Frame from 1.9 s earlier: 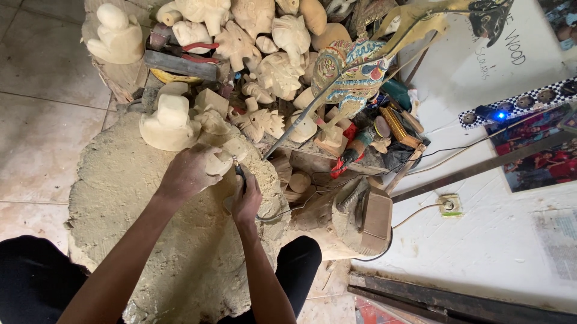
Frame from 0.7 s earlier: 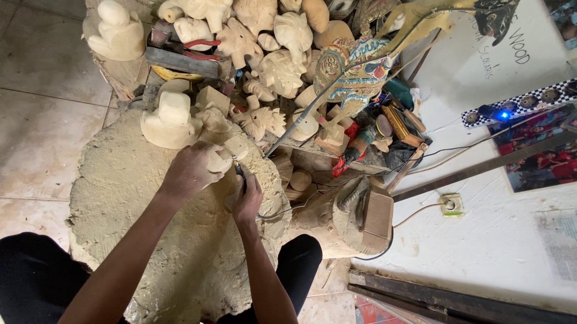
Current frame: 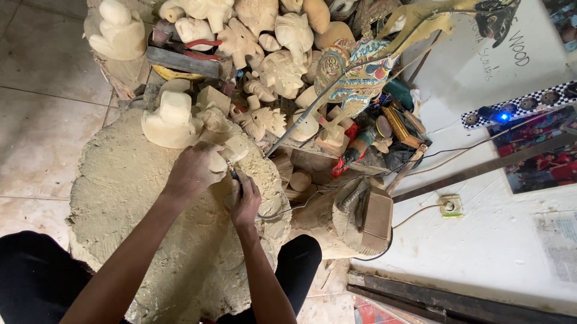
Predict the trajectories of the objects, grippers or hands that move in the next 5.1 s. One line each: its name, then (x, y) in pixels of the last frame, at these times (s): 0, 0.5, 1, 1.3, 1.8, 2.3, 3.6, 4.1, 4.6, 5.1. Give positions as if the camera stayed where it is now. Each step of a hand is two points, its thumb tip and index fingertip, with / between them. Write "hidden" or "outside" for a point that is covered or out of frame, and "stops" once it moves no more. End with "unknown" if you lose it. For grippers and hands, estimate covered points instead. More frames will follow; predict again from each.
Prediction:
black rotary carving handpiece: (235, 177) (232, 178) (240, 172) (244, 173) (243, 174) (241, 172) (239, 174) (242, 173) stops
right hand: (233, 180)/(234, 172) (232, 182)/(233, 174) (239, 175)/(240, 167) (242, 176)/(244, 167) (241, 175)/(243, 168) (240, 174)/(242, 167) (236, 178)/(239, 170) (239, 175)/(241, 170) (241, 172)/(245, 163) (243, 172)/(246, 163)

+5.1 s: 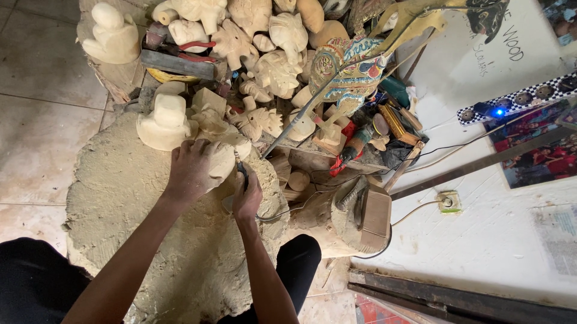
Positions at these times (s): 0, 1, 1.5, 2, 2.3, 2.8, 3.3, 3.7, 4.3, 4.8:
black rotary carving handpiece: (242, 171) (241, 171) (237, 174) (242, 171) (243, 170) (241, 173) (236, 176) stops
left hand: (219, 181)/(217, 143) (219, 182)/(218, 144) (219, 181)/(217, 146) (221, 183)/(219, 146) (221, 183)/(220, 147) (222, 184)/(221, 147) (221, 183)/(220, 147) (216, 186)/(218, 145) (219, 193)/(217, 146) (216, 193)/(217, 148)
right hand: (240, 173)/(242, 164) (237, 173)/(240, 167) (235, 178)/(237, 169) (240, 174)/(242, 165) (242, 173)/(244, 163) (240, 176)/(242, 166) (234, 180)/(236, 172) (235, 181)/(237, 172) (229, 179)/(234, 171) (227, 180)/(231, 171)

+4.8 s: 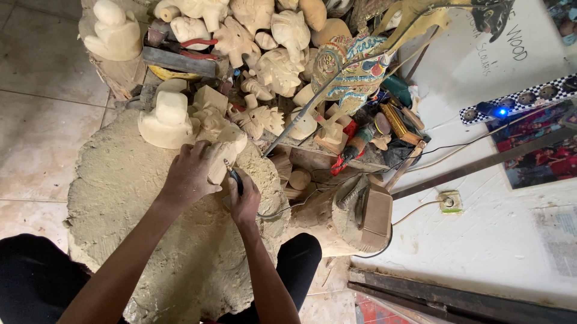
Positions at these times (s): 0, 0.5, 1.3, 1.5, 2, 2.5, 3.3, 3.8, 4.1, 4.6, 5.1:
black rotary carving handpiece: (234, 177) (235, 178) (234, 178) (241, 173) (245, 169) (243, 170) (236, 176) stops
left hand: (217, 191)/(219, 146) (217, 191)/(219, 146) (217, 191)/(219, 146) (218, 193)/(220, 147) (218, 193)/(223, 149) (219, 193)/(224, 149) (218, 192)/(220, 146) (217, 190)/(218, 146) (226, 190)/(222, 145) (230, 182)/(204, 141) (218, 184)/(221, 151)
right hand: (229, 178)/(232, 170) (229, 180)/(232, 172) (228, 181)/(231, 175) (235, 174)/(238, 166) (239, 169)/(243, 161) (237, 173)/(241, 165) (233, 179)/(235, 170) (231, 180)/(233, 172) (232, 181)/(235, 172) stops

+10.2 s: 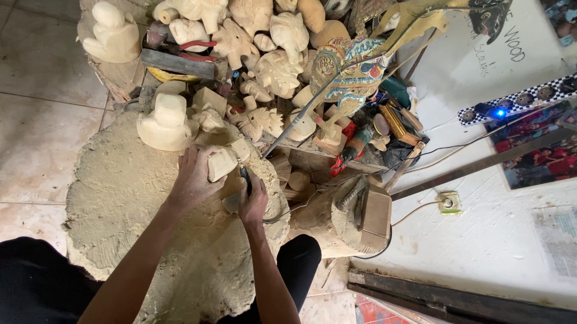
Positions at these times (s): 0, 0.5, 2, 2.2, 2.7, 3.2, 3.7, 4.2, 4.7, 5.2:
rough pale wooden figurine: (225, 157) (225, 158) (222, 158) (222, 159) (225, 174) (223, 175) (223, 163) stops
black rotary carving handpiece: (245, 176) (245, 174) (234, 178) (234, 179) (248, 173) (246, 174) (245, 180) (243, 181) (243, 182) (248, 182)
left hand: (222, 182)/(216, 151) (223, 182)/(217, 151) (222, 181)/(212, 151) (222, 182)/(211, 152) (232, 195)/(226, 157) (232, 199)/(232, 156) (230, 188)/(222, 157) (227, 187)/(217, 152) stops

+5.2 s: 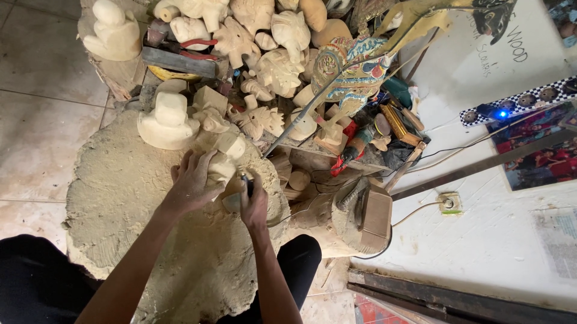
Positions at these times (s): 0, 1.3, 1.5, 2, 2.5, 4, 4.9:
left hand: (228, 189)/(216, 152) (235, 154)/(223, 118) (231, 157)/(219, 124) (234, 150)/(223, 123) (237, 153)/(228, 127) (237, 153)/(227, 124) (238, 171)/(229, 140)
right hand: (243, 183)/(243, 173) (252, 182)/(252, 174) (240, 182)/(243, 175) (238, 183)/(242, 175) (238, 185)/(243, 177) (237, 184)/(240, 177) (257, 193)/(254, 182)

